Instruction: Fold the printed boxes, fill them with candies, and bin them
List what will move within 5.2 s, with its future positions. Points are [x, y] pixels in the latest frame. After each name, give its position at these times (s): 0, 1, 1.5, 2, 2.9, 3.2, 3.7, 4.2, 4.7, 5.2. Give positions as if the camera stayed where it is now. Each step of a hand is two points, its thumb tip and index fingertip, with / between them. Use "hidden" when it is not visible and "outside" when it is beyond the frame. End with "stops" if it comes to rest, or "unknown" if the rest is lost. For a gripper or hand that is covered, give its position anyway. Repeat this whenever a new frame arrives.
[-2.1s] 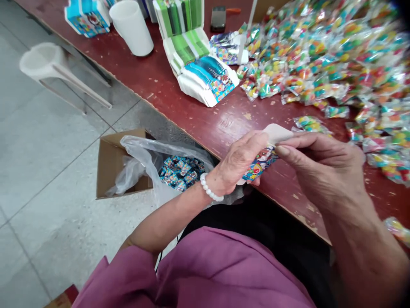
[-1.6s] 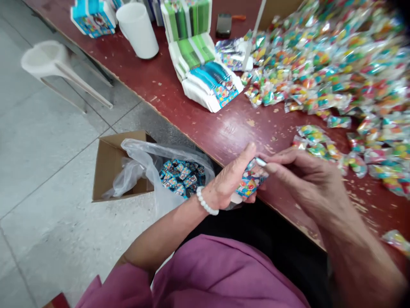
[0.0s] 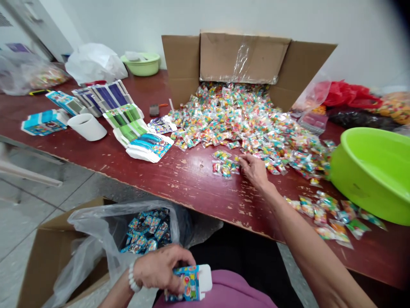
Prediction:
blue printed candy box: [188, 283] [209, 238] [206, 240] [205, 240] [201, 232] [202, 233] [203, 232] [204, 234] stops
clear packet of colorful candies: [243, 166] [216, 233] hidden hidden hidden hidden hidden hidden hidden hidden
left hand: [185, 297]/[192, 278] [210, 216]/[221, 225] [209, 218]/[216, 214] [203, 208]/[217, 215] [191, 205]/[208, 200] [192, 204]/[210, 200] [191, 207]/[207, 202] [191, 208]/[206, 203] [195, 207]/[212, 204] [199, 209]/[216, 208]
right hand: [240, 159]/[238, 158] [218, 215]/[217, 214] [209, 226]/[206, 215] [207, 221]/[207, 218] [208, 219]/[210, 216] [209, 221]/[206, 216] [212, 219]/[210, 213] [212, 219]/[212, 214] [208, 226]/[204, 224] [208, 217]/[209, 223]

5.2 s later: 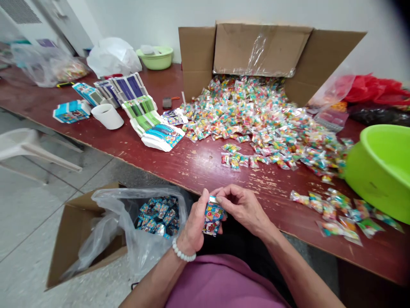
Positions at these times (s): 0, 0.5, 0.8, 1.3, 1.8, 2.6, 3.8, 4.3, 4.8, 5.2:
blue printed candy box: [213, 216] [204, 217] [165, 217] hidden hidden hidden hidden hidden hidden hidden
blue printed candy box: hidden hidden hidden hidden [190, 155] [204, 168] [213, 199] [217, 195] [221, 207] [215, 211]
stack of flat blue printed boxes: [163, 136] [163, 136] [163, 136] [168, 138] [180, 150] [183, 154] stops
left hand: [209, 191]/[224, 193] [204, 195]/[212, 193] [164, 186]/[160, 176] [173, 141]/[162, 134] [187, 163]/[183, 148] [203, 173]/[198, 174] [232, 205]/[227, 201] [222, 194]/[209, 174] [224, 198]/[222, 193] [209, 184]/[227, 201]
right hand: [217, 198]/[218, 204] [199, 237]/[202, 199] [205, 207]/[209, 183] [213, 199]/[211, 189] [215, 194]/[213, 185] [217, 166]/[221, 166] [214, 190]/[210, 194] [222, 188]/[225, 177] [226, 187]/[227, 181] [222, 190]/[219, 194]

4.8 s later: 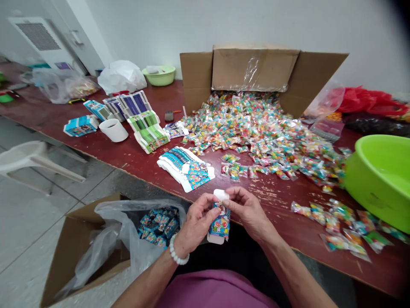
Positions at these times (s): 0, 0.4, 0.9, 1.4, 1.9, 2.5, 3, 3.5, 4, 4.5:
blue printed candy box: [220, 220] [214, 223] [216, 220] [224, 234] [195, 277] [224, 216] [226, 221] [221, 225] [216, 228] [214, 226]
clear packet of colorful candies: [253, 172] [253, 172] [253, 172] [253, 172] [254, 178] [242, 198] [232, 209] hidden hidden hidden
left hand: [223, 210]/[221, 205] [209, 196]/[227, 213] [211, 198]/[228, 202] [226, 219]/[229, 215] [194, 291]/[198, 276] [234, 224]/[234, 212] [239, 232]/[238, 211] [221, 206]/[228, 207] [217, 201]/[226, 202] [215, 202]/[225, 197]
right hand: [224, 200]/[226, 193] [221, 202]/[218, 207] [221, 199]/[220, 206] [244, 179]/[236, 176] [251, 177]/[251, 172] [242, 187]/[245, 192] [231, 201]/[232, 203] [226, 212]/[222, 201] [220, 211]/[221, 214] [217, 220]/[217, 215]

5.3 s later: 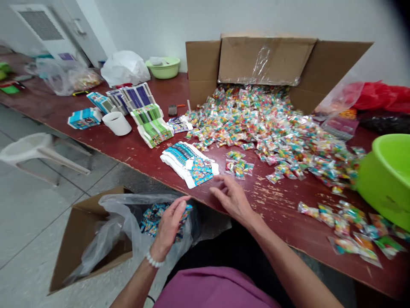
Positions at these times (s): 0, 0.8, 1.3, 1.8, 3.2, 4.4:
blue printed candy box: [201, 171] [199, 176] [208, 221] [212, 221] [221, 239] [219, 233]
left hand: [187, 202]/[191, 198] [196, 196]/[196, 179] [226, 239]/[229, 227] [236, 239]/[233, 230] [222, 207]/[228, 205] [221, 201]/[228, 195]
right hand: [211, 188]/[211, 179] [212, 184]/[206, 187] [216, 212]/[211, 192] [218, 221]/[218, 191] [229, 210]/[227, 215] [227, 216]/[227, 224]

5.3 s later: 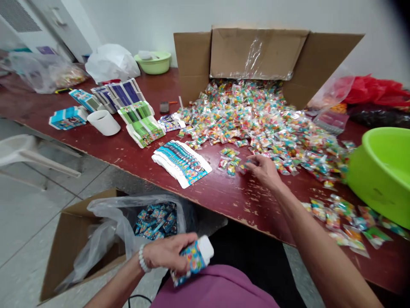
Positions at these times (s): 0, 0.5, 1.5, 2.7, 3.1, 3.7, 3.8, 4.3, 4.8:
blue printed candy box: [192, 261] [215, 232] [204, 244] [207, 217] [206, 225] [205, 234] [199, 230] [206, 226] [209, 228]
clear packet of colorful candies: [242, 168] [230, 221] hidden hidden hidden hidden hidden hidden hidden
left hand: [191, 276]/[199, 259] [221, 243]/[225, 223] [199, 207]/[213, 217] [198, 216]/[213, 207] unknown
right hand: [247, 164]/[247, 160] [224, 215]/[220, 211] [214, 227]/[208, 227] unknown

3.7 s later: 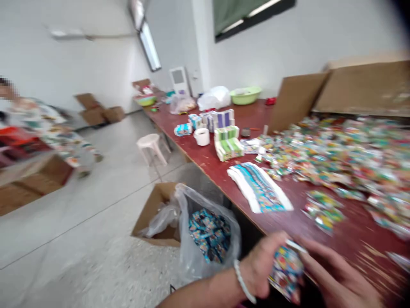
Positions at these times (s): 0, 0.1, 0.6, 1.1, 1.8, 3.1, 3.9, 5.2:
blue printed candy box: [288, 269] [283, 258] [295, 259] [299, 265] [298, 263] hidden hidden hidden
blue printed candy box: hidden hidden [282, 198] [282, 198] [282, 198] [276, 196] [297, 219] [313, 234]
left hand: [282, 232]/[303, 259] [282, 227]/[301, 244] [293, 230]/[311, 240] [295, 227]/[320, 248] [298, 228]/[324, 262] [264, 206]/[257, 187] [295, 209]/[296, 224] [320, 244]/[311, 241]
right hand: [299, 253]/[302, 239] [302, 249]/[307, 241] [312, 248]/[317, 244] [312, 248]/[309, 253] [315, 245]/[315, 255] [286, 198]/[295, 201] [311, 208]/[310, 209] [306, 224]/[297, 228]

